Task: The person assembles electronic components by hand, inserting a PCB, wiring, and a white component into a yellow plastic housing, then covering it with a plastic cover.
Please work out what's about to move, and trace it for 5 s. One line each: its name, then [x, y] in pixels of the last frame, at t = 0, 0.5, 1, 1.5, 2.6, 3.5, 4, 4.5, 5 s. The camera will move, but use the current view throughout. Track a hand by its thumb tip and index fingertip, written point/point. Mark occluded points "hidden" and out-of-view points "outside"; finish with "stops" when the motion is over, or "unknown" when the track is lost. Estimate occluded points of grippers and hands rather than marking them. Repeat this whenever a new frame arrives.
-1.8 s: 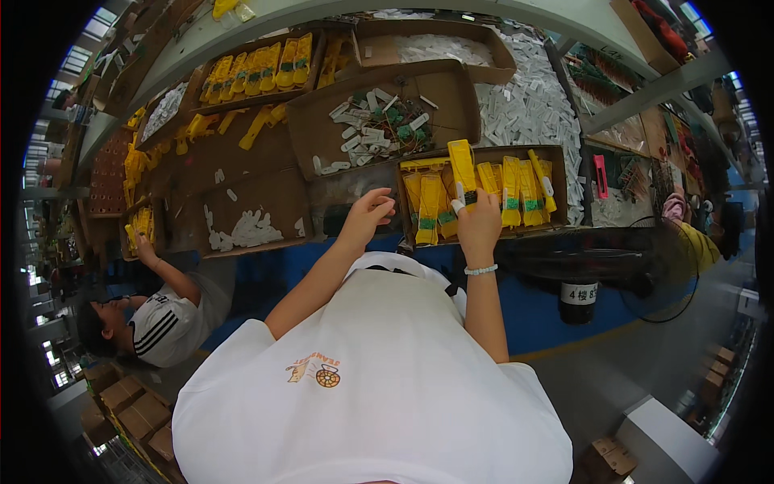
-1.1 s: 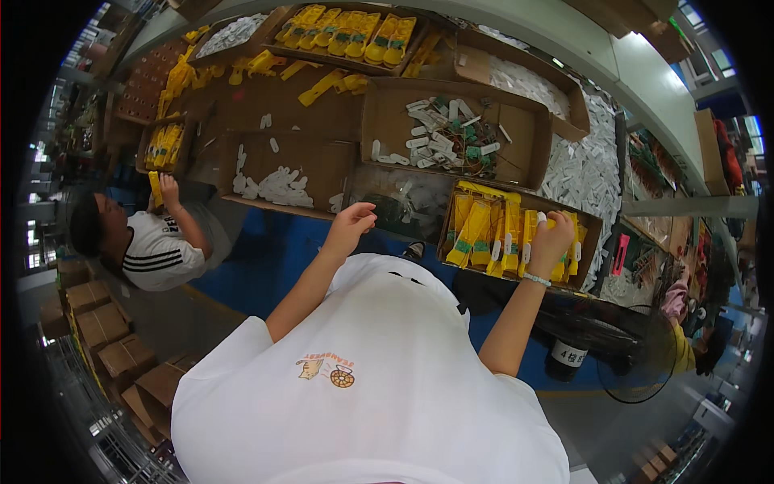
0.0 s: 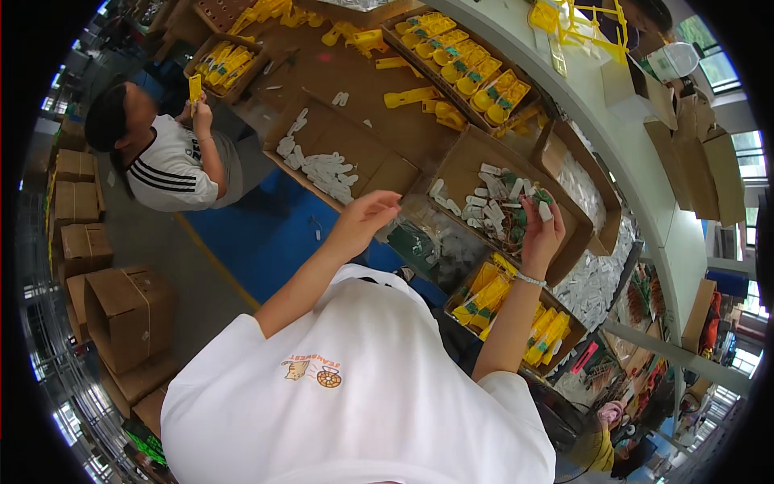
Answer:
green circuit board with wires and white component: [542, 197] [446, 174] [402, 147] [387, 161] [431, 250] [444, 208] [473, 250] [480, 278] [489, 286]
yellow plastic housing: [410, 97] [410, 97] [410, 97] [410, 97] [422, 108] [475, 181] [509, 220] [514, 248] [528, 257]
left hand: [393, 212]/[399, 199] [430, 172]/[439, 163] [385, 141]/[396, 138] [371, 160]/[380, 155] [415, 112]/[413, 108] [444, 188]/[464, 171] [462, 242]/[485, 208] [468, 270]/[491, 238] [477, 278]/[501, 247]
right hand: [547, 208]/[546, 193] [451, 190]/[455, 173] [413, 160]/[417, 148] [395, 174]/[397, 166] [440, 252]/[445, 245] [457, 222]/[460, 214] [485, 261]/[489, 251] [495, 291]/[510, 266] [501, 302]/[522, 274]

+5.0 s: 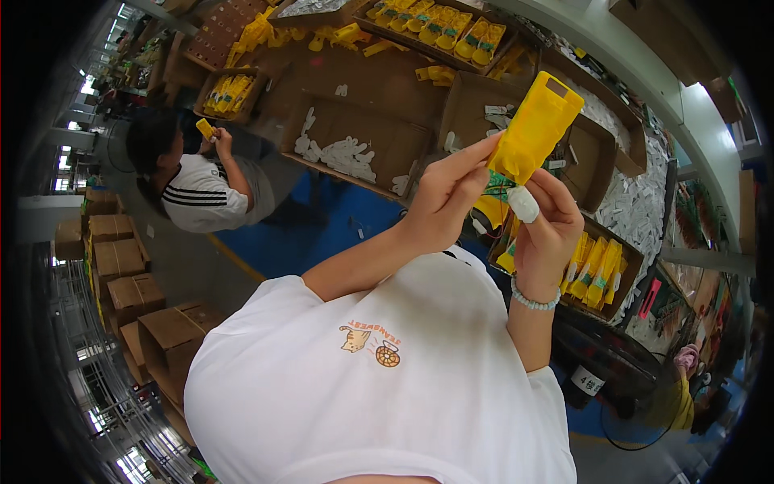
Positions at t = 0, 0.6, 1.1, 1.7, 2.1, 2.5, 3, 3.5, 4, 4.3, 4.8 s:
green circuit board with wires and white component: [498, 184] [486, 126] [495, 163] [484, 214] [503, 232] [489, 188] [492, 170] [458, 168] [297, 204] [281, 195] [284, 125]
yellow plastic housing: [528, 143] [479, 90] [505, 120] [516, 174] [541, 195] [517, 160] [504, 143] [463, 142] [291, 198] [271, 185] [281, 112]
left hand: [480, 174]/[495, 139] [468, 121]/[463, 67] [493, 144]/[497, 105] [491, 169]/[524, 170] [516, 185]/[548, 202] [497, 156]/[502, 151] [496, 137]/[509, 127] [449, 135]/[466, 131] [279, 195]/[293, 185] [263, 186]/[275, 178] [268, 107]/[284, 97]
right hand: [518, 198]/[531, 165] [503, 209]/[501, 190] [570, 180]/[583, 159] [581, 159]/[593, 128] [570, 147]/[572, 127] [543, 169]/[528, 141] [535, 159]/[536, 139] [462, 200]/[471, 184] [396, 176]/[394, 174] [383, 161]/[379, 154] [337, 118]/[327, 107]

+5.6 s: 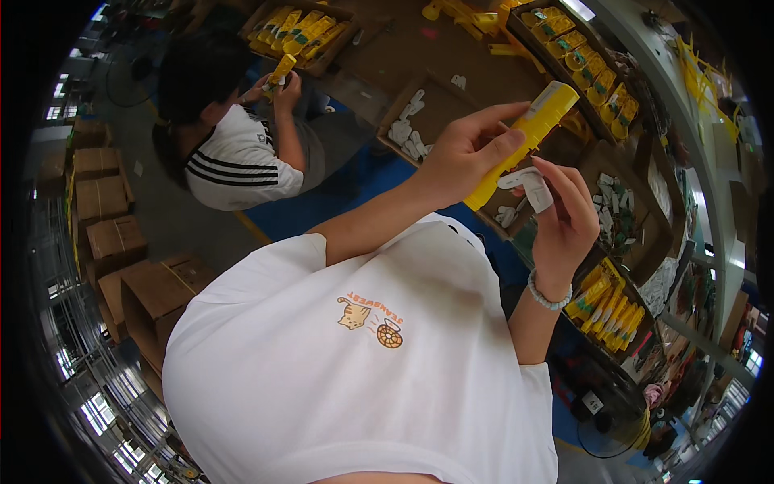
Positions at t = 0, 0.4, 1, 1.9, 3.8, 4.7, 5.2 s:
yellow plastic housing: [521, 144] [522, 149] [564, 176] [628, 275] hidden hidden hidden
small white plastic cover: [516, 178] [518, 174] [552, 204] [613, 297] hidden hidden hidden
green circuit board with wires and white component: hidden hidden hidden hidden [630, 225] [599, 252] [601, 208]
left hand: [519, 138]/[527, 108] [521, 146]/[524, 112] [564, 183]/[561, 141] [626, 288]/[631, 267] [535, 253]/[535, 241] [595, 254]/[600, 246] [579, 170]/[581, 161]
right hand: [535, 188]/[537, 162] [534, 184]/[540, 155] [566, 205]/[566, 191] [606, 309]/[615, 288] [636, 225]/[643, 219] [608, 266]/[608, 254] [605, 219]/[607, 208]

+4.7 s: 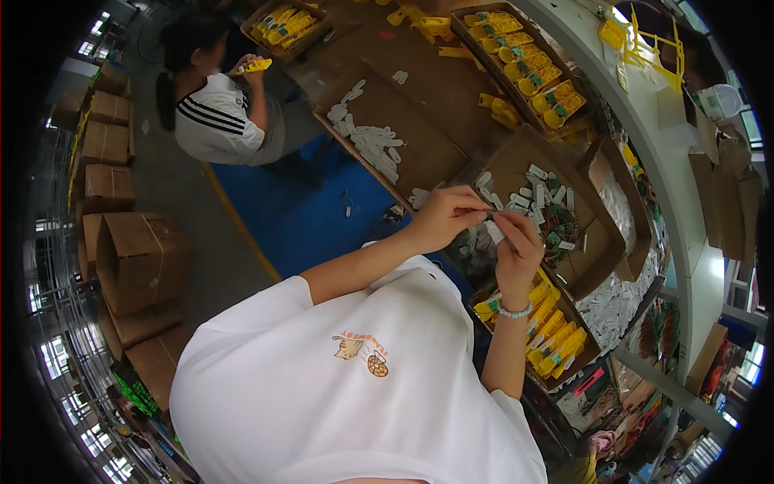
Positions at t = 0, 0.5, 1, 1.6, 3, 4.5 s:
green circuit board with wires and white component: [490, 217] [506, 179] [490, 232] [498, 193] [500, 286] [531, 313]
yellow plastic housing: hidden [504, 99] [499, 107] [484, 110] [539, 277] [571, 313]
left hand: [483, 216]/[491, 210] [489, 145]/[495, 139] [513, 134]/[510, 121] [468, 109]/[466, 120] [505, 267]/[531, 256] [531, 300]/[560, 292]
right hand: [506, 237]/[499, 217] [508, 189]/[515, 181] [496, 244]/[502, 241] [505, 207]/[509, 199] [514, 304]/[517, 293] [548, 329]/[564, 316]

